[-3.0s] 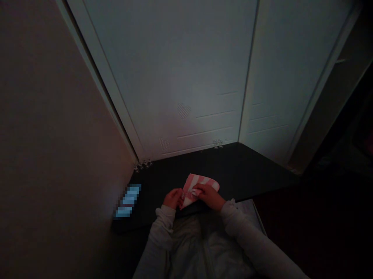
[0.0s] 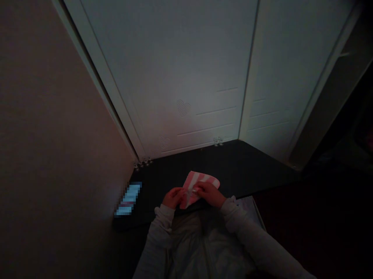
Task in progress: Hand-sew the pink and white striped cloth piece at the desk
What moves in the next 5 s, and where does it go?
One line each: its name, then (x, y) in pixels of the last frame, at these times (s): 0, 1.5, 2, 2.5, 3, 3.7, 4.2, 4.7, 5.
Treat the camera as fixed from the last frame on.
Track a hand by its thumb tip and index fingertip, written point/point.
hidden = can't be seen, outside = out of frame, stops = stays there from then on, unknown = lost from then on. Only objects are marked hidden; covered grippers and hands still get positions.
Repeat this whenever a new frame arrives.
left hand: (184, 191)/(184, 190) (184, 192)/(183, 189) (185, 193)/(183, 190) (185, 194)/(184, 189) (185, 199)/(183, 191) (181, 194)/(177, 181) (143, 180)/(143, 180) (164, 181)/(164, 180) (185, 185)/(187, 188)

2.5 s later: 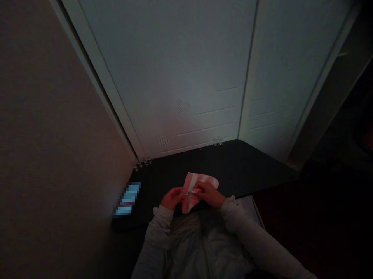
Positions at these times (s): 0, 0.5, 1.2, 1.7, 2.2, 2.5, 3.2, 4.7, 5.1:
left hand: (184, 194)/(184, 189) (185, 199)/(182, 191) (181, 194)/(176, 182) (142, 181)/(142, 180) (164, 181)/(163, 180) (185, 185)/(187, 188) (185, 189)/(187, 191) stops

